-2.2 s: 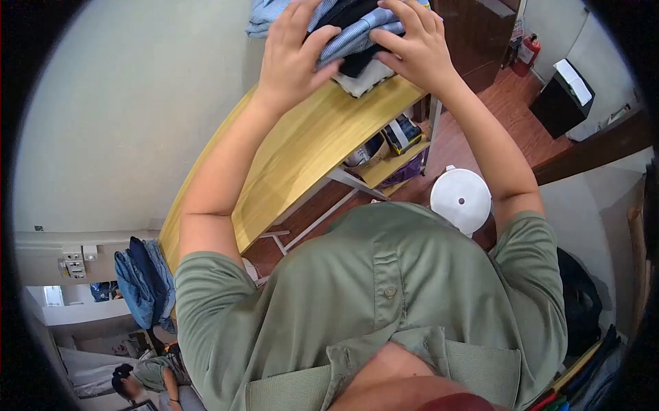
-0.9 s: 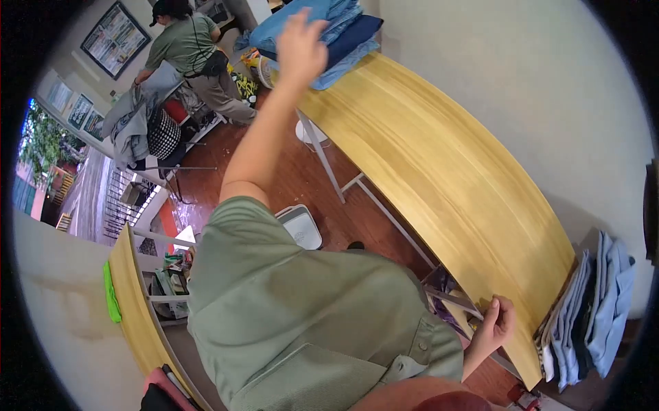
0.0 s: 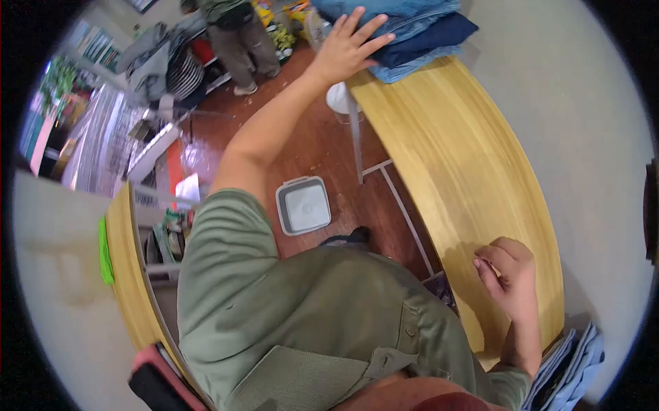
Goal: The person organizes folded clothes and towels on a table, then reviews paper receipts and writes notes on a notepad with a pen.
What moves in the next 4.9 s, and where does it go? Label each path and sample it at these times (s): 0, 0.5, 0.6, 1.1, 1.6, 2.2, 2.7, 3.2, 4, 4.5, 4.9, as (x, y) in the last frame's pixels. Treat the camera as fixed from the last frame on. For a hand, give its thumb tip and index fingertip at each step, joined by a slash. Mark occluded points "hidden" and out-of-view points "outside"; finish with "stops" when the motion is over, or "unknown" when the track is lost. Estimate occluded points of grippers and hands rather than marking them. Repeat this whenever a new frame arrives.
left hand: (374, 67)/(396, 40) (279, 254)/(252, 223) (202, 303)/(158, 291) (187, 395)/(167, 395) outside outside outside outside outside outside outside
right hand: (479, 260)/(485, 254) (394, 327)/(387, 325) (352, 349)/(342, 348) (204, 395)/(200, 392) outside/(208, 409) outside outside outside outside stops

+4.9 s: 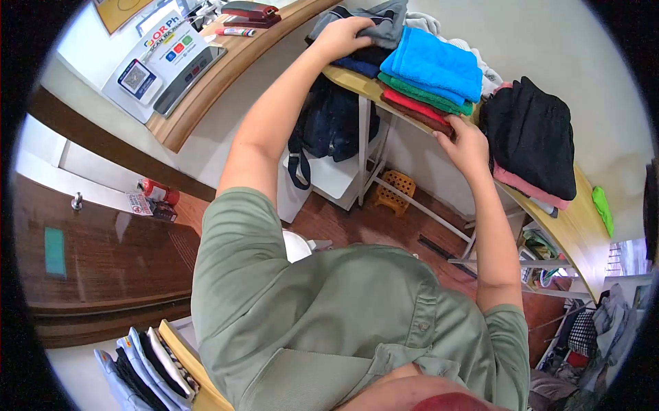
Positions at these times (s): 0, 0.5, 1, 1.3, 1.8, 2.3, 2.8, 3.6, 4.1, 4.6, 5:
stack of folded gray, black and navy shorts: (362, 35) (364, 34) (365, 37) (362, 38) (365, 37) (368, 36) (367, 33) (384, 30) stops
left hand: (374, 43)/(373, 27) (367, 42)/(368, 21) (367, 46)/(364, 21) (366, 53)/(361, 24) (363, 53)/(360, 26) (362, 45)/(347, 26) (384, 24)/(371, 15) (407, 56)/(408, 37) (520, 102)/(521, 63) (565, 348)/(577, 348) (537, 342)/(555, 333)
right hand: (438, 134)/(446, 121) (426, 112)/(440, 95) (428, 107)/(440, 79) (429, 107)/(441, 79) (429, 109)/(441, 80) (430, 109)/(442, 81) (437, 50)/(452, 33) (411, 72)/(428, 58) (515, 242)/(532, 230) unknown

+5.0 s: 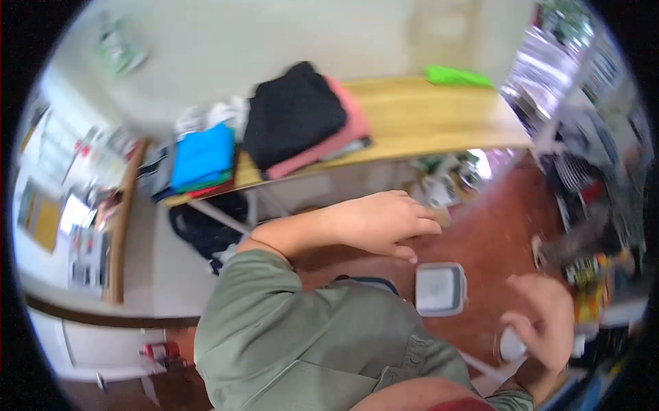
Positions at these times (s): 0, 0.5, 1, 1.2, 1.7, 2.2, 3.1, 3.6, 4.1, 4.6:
green and white receipts in a binder clip: (115, 46) (115, 46) (119, 46) (123, 42) (120, 32) (255, 29) outside outside stops
left hand: (408, 262)/(434, 234) (115, 85)/(114, 83) (104, 56)/(103, 58) (104, 44)/(102, 49) (97, 33)/(96, 38) outside outside outside outside outside
right hand: (496, 338)/(501, 298) (330, 190)/(326, 156) (354, 169)/(356, 151) (352, 177)/(355, 159) (349, 215)/(353, 196) (375, 217)/(441, 176) outside unknown

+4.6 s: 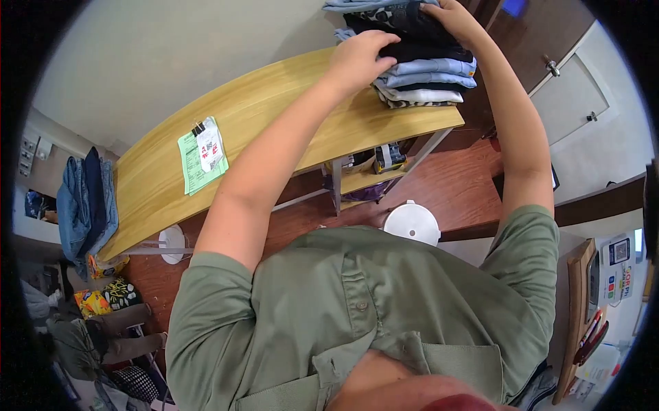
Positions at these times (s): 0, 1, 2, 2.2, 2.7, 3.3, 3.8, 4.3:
stack of folded light blue, black and white shirts: (412, 49) (410, 61) (413, 66) (415, 68) (417, 46) stops
left hand: (395, 55)/(392, 40) (403, 85)/(395, 65) (398, 78)/(400, 73) (401, 79)/(401, 73) (172, 156)/(164, 147) (97, 231)/(71, 221) (106, 237)/(82, 232) (181, 231)/(144, 208)
right hand: (423, 6)/(424, 10) (431, 51)/(430, 42) (427, 83)/(430, 77) (403, 108)/(405, 100) (395, 130)/(394, 128) (247, 195)/(246, 194) (221, 214)/(222, 211) (280, 251)/(286, 246)

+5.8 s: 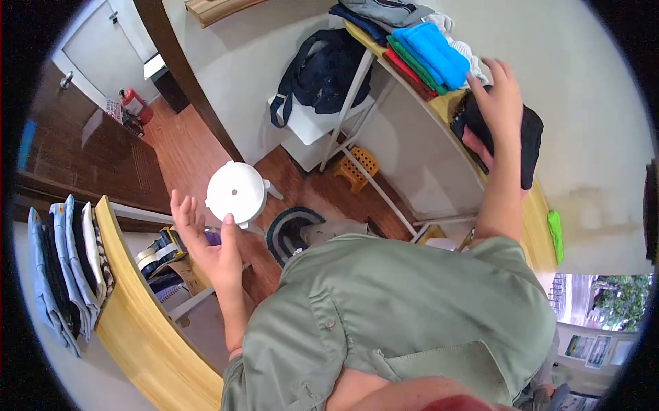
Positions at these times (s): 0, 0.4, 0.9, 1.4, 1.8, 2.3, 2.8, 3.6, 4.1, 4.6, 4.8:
stack of folded colored towels (blue, green, red, brown): (429, 58) (418, 56) (421, 53) (427, 54) (428, 55) (426, 55) (395, 38) (281, 106) (279, 112) (278, 115) (283, 117)
left hand: (222, 215)/(182, 197) (223, 199)/(192, 180) (223, 180)/(194, 162) (224, 178)/(194, 159) (227, 184)/(198, 167) (226, 191)/(198, 176) (357, 122)/(350, 98) (257, 114)/(255, 107) (257, 119)/(256, 113) (254, 125)/(254, 116) (259, 125)/(257, 117)
right hand: (469, 74)/(485, 58) (429, 46)/(435, 47) (415, 56)/(430, 43) (420, 57)/(437, 52) (419, 63)/(433, 55) (412, 71)/(428, 56) (400, 60)/(416, 49) (392, 5)/(397, 7) (376, 18)/(388, 12) (396, 6)/(406, 6) (393, 2)/outside

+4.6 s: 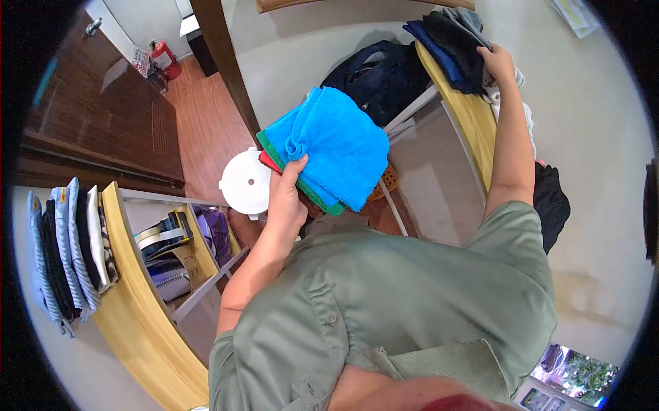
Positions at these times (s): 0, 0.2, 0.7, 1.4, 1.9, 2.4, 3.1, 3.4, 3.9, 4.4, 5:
stack of folded colored towels (blue, green, red, brown): (329, 148) (334, 151) (337, 158) (336, 158) (333, 156) (329, 153) (338, 157) (362, 139) (511, 116) (490, 180) hidden
left hand: (303, 157)/(301, 139) (307, 157)/(304, 140) (311, 162)/(309, 146) (310, 162)/(310, 147) (308, 158)/(309, 144) (301, 157)/(302, 144) (309, 159)/(310, 147) (328, 141)/(328, 131) (495, 122)/(489, 121) (320, 192)/(306, 167) (238, 409)/outside
right hand: (477, 47)/(485, 49) (478, 44)/(478, 30) (480, 47)/(472, 29) (460, 48)/(466, 44) (450, 50)/(459, 46) (465, 44)/(471, 44) (460, 47)/(468, 44) (463, 47)/(474, 33) (497, 123)/(510, 108) (285, 108)/(276, 101) (178, 288)/(175, 279)

